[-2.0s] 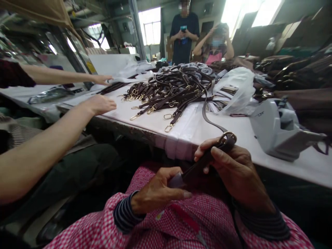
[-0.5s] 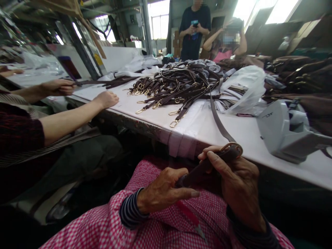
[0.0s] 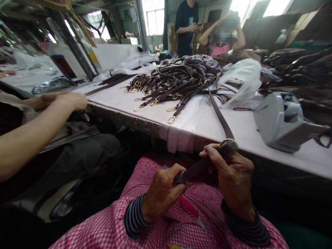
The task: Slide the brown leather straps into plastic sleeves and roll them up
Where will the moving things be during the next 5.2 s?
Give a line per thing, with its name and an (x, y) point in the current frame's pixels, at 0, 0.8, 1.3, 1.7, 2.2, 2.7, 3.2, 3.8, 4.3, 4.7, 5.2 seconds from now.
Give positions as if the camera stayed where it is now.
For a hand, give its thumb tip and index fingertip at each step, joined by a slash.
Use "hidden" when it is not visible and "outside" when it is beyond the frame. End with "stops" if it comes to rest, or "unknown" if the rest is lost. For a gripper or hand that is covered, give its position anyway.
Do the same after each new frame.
brown leather strap with gold clasps: (228, 144) (219, 143) (211, 137) (204, 139) (202, 139) (198, 143) (203, 140) (224, 128) (223, 122) (220, 122) (215, 123)
translucent plastic sleeve: (179, 179) (174, 175) hidden hidden hidden (180, 162) (181, 174) (187, 165) (191, 154) (192, 152) (186, 159)
left hand: (188, 185)/(186, 179) (190, 181)/(185, 174) (199, 163)/(204, 149) (200, 163)/(198, 164) (200, 169)/(193, 136) (195, 178)/(195, 144) (184, 173)/(180, 177) (190, 183)/(196, 162) (198, 160)/(199, 156) (201, 159)/(196, 160) (196, 148)/(195, 156)
right hand: (208, 146)/(204, 152) (198, 149)/(195, 150) (194, 151)/(190, 150) (205, 146)/(194, 138) (198, 148)/(193, 146) (199, 151)/(196, 156) (202, 145)/(193, 145) (210, 133)/(207, 136) (206, 131)/(203, 134) (210, 124)/(205, 131) (200, 132)/(199, 138)

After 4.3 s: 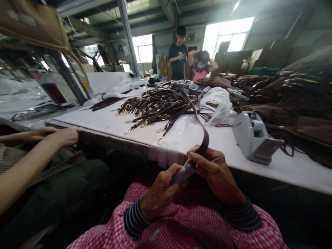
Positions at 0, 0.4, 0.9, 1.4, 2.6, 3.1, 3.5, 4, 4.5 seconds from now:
brown leather strap with gold clasps: (204, 143) (201, 143) (197, 145) (201, 147) (200, 143) (192, 145) (205, 139) (199, 138) (206, 137)
translucent plastic sleeve: (181, 176) (181, 175) (176, 182) (177, 178) (172, 172) (174, 194) (178, 173) (176, 175) (177, 185)
left hand: (187, 183)/(189, 178) (189, 181)/(186, 183) (184, 170)/(184, 178) (188, 174)/(184, 166) (189, 170)/(177, 178) (192, 168)/(190, 163) (187, 183)/(183, 178) (189, 178)/(185, 172) (179, 170)/(178, 175)
right hand: (190, 153)/(189, 156) (192, 147)/(189, 153) (184, 155)/(184, 161) (187, 154)/(186, 164) (188, 147)/(183, 158) (177, 153)/(177, 162) (191, 142)/(187, 150) (188, 144)/(183, 150) (198, 134)/(191, 141)

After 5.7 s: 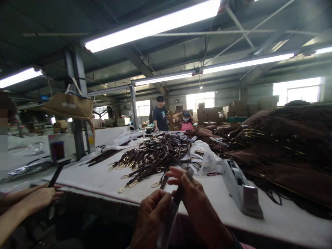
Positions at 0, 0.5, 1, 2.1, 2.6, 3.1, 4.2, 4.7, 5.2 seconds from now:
brown leather strap with gold clasps: (180, 190) (173, 177) (165, 156) (160, 109) (173, 92) (155, 112) (160, 101) (156, 104) (157, 110)
translucent plastic sleeve: (168, 221) (165, 212) (156, 195) (156, 177) (159, 174) (139, 185) (143, 179) (147, 175) (145, 179)
left hand: (172, 191)/(169, 204) (169, 174)/(169, 184) (165, 153)/(163, 161) (160, 113)/(161, 119) (166, 99)/(171, 91) (156, 107)/(154, 111) (160, 95)/(161, 109) (158, 96)/(161, 107) (158, 102)/(158, 114)
right hand: (183, 171)/(172, 168) (172, 158)/(160, 155) (164, 139)/(156, 139) (177, 94)/(160, 105) (167, 73)/(157, 83) (151, 89)/(146, 109) (166, 76)/(150, 92) (154, 87)/(151, 99) (158, 90)/(148, 98)

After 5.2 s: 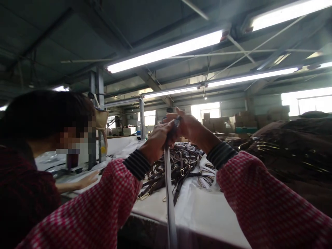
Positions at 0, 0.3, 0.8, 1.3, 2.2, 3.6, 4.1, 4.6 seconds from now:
brown leather strap with gold clasps: (175, 126) (180, 131) (176, 124) (174, 130) (183, 168) (213, 238) outside (201, 243)
translucent plastic sleeve: (169, 190) (169, 194) (172, 187) (176, 186) (185, 188) (213, 238) outside (201, 243)
left hand: (178, 120)/(178, 130) (177, 134)/(183, 145) (181, 111)/(183, 124) (182, 101)/(186, 111) (192, 86)/(197, 94) (215, 243)/outside outside (208, 240)/outside
right hand: (175, 108)/(167, 115) (183, 104)/(174, 111) (182, 100)/(172, 110) (180, 93)/(172, 104) (192, 83)/(188, 95) (222, 237)/(227, 242) (218, 246)/outside (204, 235)/outside

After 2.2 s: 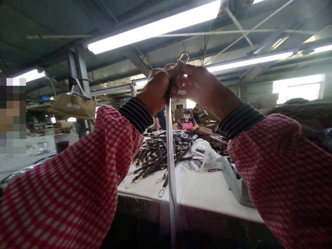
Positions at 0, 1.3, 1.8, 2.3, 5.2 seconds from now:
brown leather strap with gold clasps: (170, 152) (195, 208) (190, 221) (184, 213) hidden
translucent plastic sleeve: (171, 169) (195, 208) (190, 221) (184, 213) hidden
left hand: (179, 66)/(184, 75) (196, 212)/(191, 221) (188, 220)/(179, 237) (189, 210)/(175, 223) unknown
right hand: (179, 62)/(175, 77) (203, 207)/(207, 210) (199, 213)/(214, 231) (187, 207)/(202, 227) unknown

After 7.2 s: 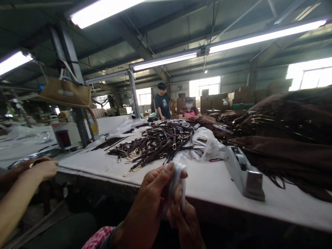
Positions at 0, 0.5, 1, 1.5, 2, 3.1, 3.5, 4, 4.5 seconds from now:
brown leather strap with gold clasps: (177, 181) (183, 227) (167, 216) (177, 207) (173, 178) (177, 214) (176, 194) (173, 169) (170, 196)
translucent plastic sleeve: (177, 181) (183, 227) (167, 216) (177, 207) (173, 178) (177, 214) (176, 194) (173, 169) (170, 196)
left hand: (176, 163)/(187, 180) (192, 248)/(175, 236) (167, 211)/(158, 235) (176, 183)/(187, 213) (182, 180)/(180, 181) (172, 215)/(157, 230) (175, 180)/(170, 206) (167, 160)/(172, 181) (169, 193)/(157, 210)
right hand: (174, 202)/(163, 207) (197, 236)/outside (186, 191)/(179, 191) (175, 202)/(167, 212) (172, 209)/(166, 216) (194, 206)/(192, 213) (192, 183)/(199, 197) (194, 164)/(187, 172) (192, 191)/(196, 202)

